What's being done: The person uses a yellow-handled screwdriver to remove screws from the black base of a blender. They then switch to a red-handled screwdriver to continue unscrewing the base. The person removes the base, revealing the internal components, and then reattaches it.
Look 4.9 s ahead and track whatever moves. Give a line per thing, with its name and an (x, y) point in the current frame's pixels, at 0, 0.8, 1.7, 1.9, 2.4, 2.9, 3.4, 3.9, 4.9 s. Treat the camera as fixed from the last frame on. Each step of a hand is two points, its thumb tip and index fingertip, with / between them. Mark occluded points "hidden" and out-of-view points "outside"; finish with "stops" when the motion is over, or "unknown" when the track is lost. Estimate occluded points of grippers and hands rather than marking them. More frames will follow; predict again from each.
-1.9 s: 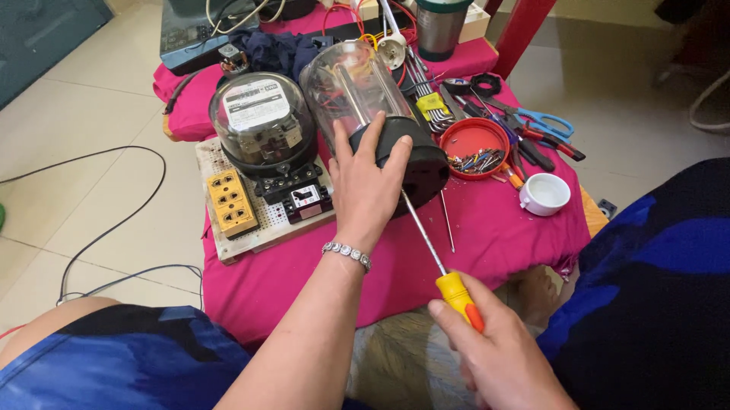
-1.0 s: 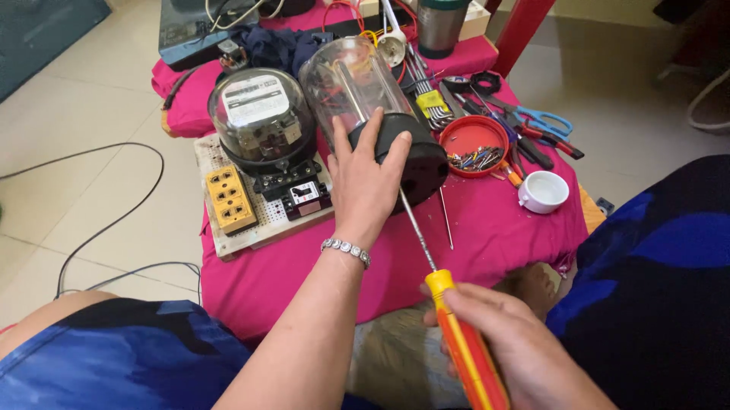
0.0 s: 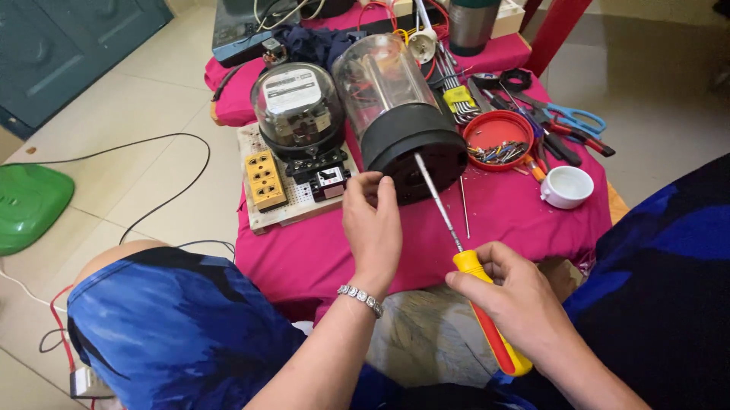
yellow and red screwdriver: (472, 271) (477, 263) (467, 261) (465, 262) (468, 258) (467, 259) (450, 262) stops
left hand: (386, 183)/(381, 180) (408, 157)/(392, 128) (385, 179)/(376, 140) (383, 179)/(376, 140) (381, 181)/(375, 140) (384, 182)/(376, 141) (418, 188)/(424, 203) (417, 186)/(429, 188) (414, 174)/(428, 178)
right hand: (455, 280)/(462, 272) (465, 275)/(462, 269) (458, 271)/(450, 265) (456, 274)/(449, 266) (467, 257)/(451, 268) (453, 268)/(467, 267) (452, 234)/(426, 254) (432, 235)/(431, 245) (431, 224)/(416, 235)

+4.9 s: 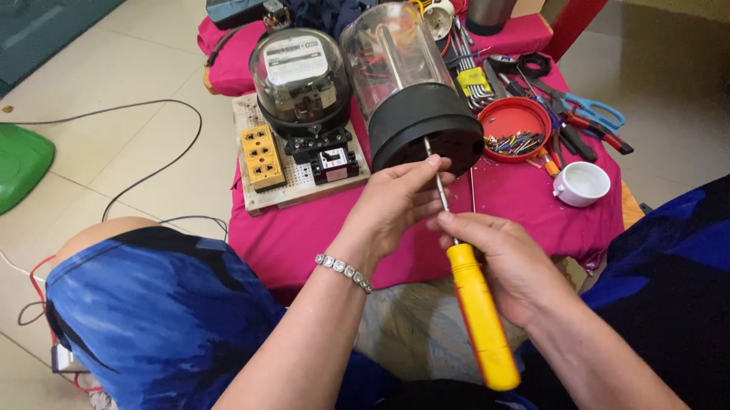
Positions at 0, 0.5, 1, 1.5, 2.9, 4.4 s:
yellow and red screwdriver: (463, 262) (465, 256) (475, 257) (489, 272) (490, 278) (471, 257)
left hand: (433, 162)/(447, 168) (437, 152)/(442, 153) (434, 148)/(442, 145) (436, 173)/(429, 140) (437, 195)/(417, 130) (413, 189)/(420, 143)
right hand: (449, 219)/(430, 229) (449, 212)/(442, 215) (460, 208)/(453, 212) (467, 226)/(462, 230) (470, 233)/(464, 235) (451, 209)/(445, 215)

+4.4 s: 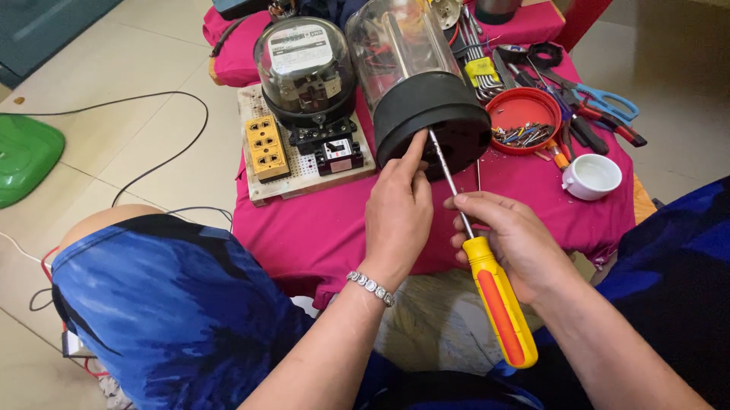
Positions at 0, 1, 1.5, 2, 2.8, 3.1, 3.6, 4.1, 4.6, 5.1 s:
yellow and red screwdriver: (477, 248) (473, 248) (478, 247) (462, 249) (477, 248) (483, 250) stops
left hand: (418, 178)/(426, 131) (415, 176)/(420, 130) (442, 134)/(403, 88) (434, 126)/(405, 84) (463, 86)/(448, 66) (461, 95)/(452, 68) (439, 86)/(450, 67) (438, 87)/(451, 66) (444, 95)/(448, 65) (439, 93)/(450, 66)
right hand: (457, 199)/(450, 205) (454, 197)/(448, 204) (463, 194)/(449, 199) (475, 249)/(444, 196) (505, 248)/(467, 246) (504, 249)/(473, 235) (492, 253)/(485, 228) (499, 250)/(467, 255) (503, 245)/(461, 264) (482, 269)/(485, 234)

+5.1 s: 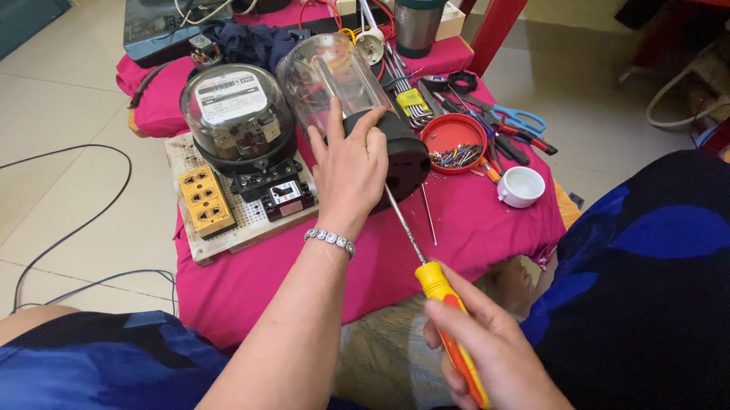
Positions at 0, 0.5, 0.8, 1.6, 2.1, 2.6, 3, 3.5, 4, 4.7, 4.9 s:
yellow and red screwdriver: (437, 287) (438, 289) (445, 284) (423, 291) (418, 289) (424, 284) (438, 280) (443, 283) (433, 281) (438, 283) (445, 282)
clear blender jar with black base: (354, 114) (348, 118) (355, 117) (350, 116) (349, 115) (350, 118) (357, 124) (363, 128) stops
left hand: (373, 136)/(379, 108) (371, 139)/(375, 111) (385, 130)/(383, 102) (376, 126)/(380, 102) (375, 126)/(378, 101) (371, 126)/(378, 104) (365, 127)/(381, 104) (363, 131)/(379, 106) stops
right hand: (438, 307)/(435, 267) (435, 312)/(440, 275) (479, 283)/(437, 293) (448, 291)/(409, 329) (420, 289)/(403, 285) (433, 281)/(410, 267) (428, 299)/(426, 257) (420, 281)/(422, 265) (418, 249)/(407, 256) (417, 249)/(422, 250) (419, 229)/(397, 233)

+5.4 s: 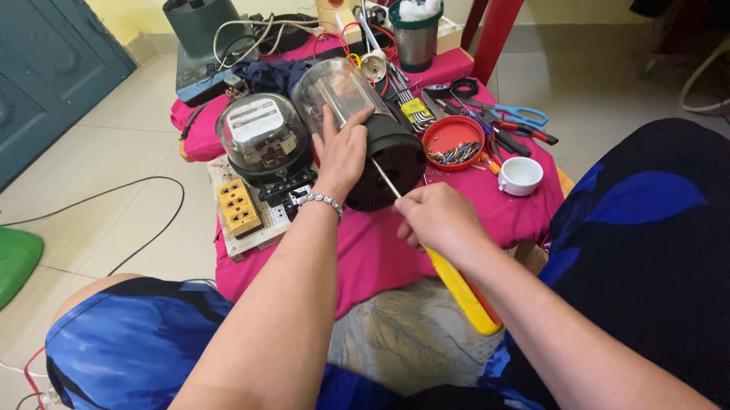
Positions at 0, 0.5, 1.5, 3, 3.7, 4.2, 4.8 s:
yellow and red screwdriver: (433, 248) (425, 249) (425, 250) (385, 179) (465, 222) (503, 214) (449, 191)
left hand: (356, 131)/(374, 109) (359, 125)/(376, 101) (358, 127)/(374, 104) (359, 129)/(373, 106) (437, 232)/(415, 223) (429, 215)/(421, 225) (447, 198)/(446, 195)
right hand: (401, 203)/(397, 219) (389, 197)/(386, 202) (389, 190)/(378, 192) (399, 195)/(395, 199) (446, 191)/(444, 179) (446, 170)/(435, 161) (445, 160)/(444, 155)

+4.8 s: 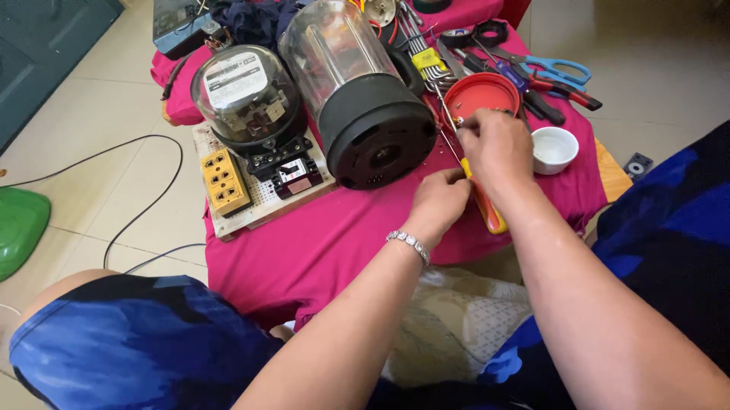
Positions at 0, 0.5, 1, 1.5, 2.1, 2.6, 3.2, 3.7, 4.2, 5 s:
thin metal screwdriver shaft: (451, 148) (451, 148) (451, 148) (451, 148) (451, 148) (451, 148) (440, 129) (447, 149) (424, 207) (377, 221)
left hand: (466, 183)/(465, 177) (476, 183)/(460, 195) (464, 189)/(459, 197) (463, 190)/(459, 195) (465, 191)/(462, 197) (466, 189)/(463, 194) (470, 181)/(461, 163) (470, 175)/(468, 186) (406, 229)/(422, 220) (360, 170)/(327, 111)
right hand: (466, 135)/(465, 128) (499, 84)/(493, 81) (462, 110)/(457, 107) (459, 113)/(457, 108) (473, 69)/(471, 61) (476, 82)/(470, 72) (456, 131)/(456, 128) (459, 134)/(454, 127) (448, 140)/(446, 126) (450, 230)/(441, 193)

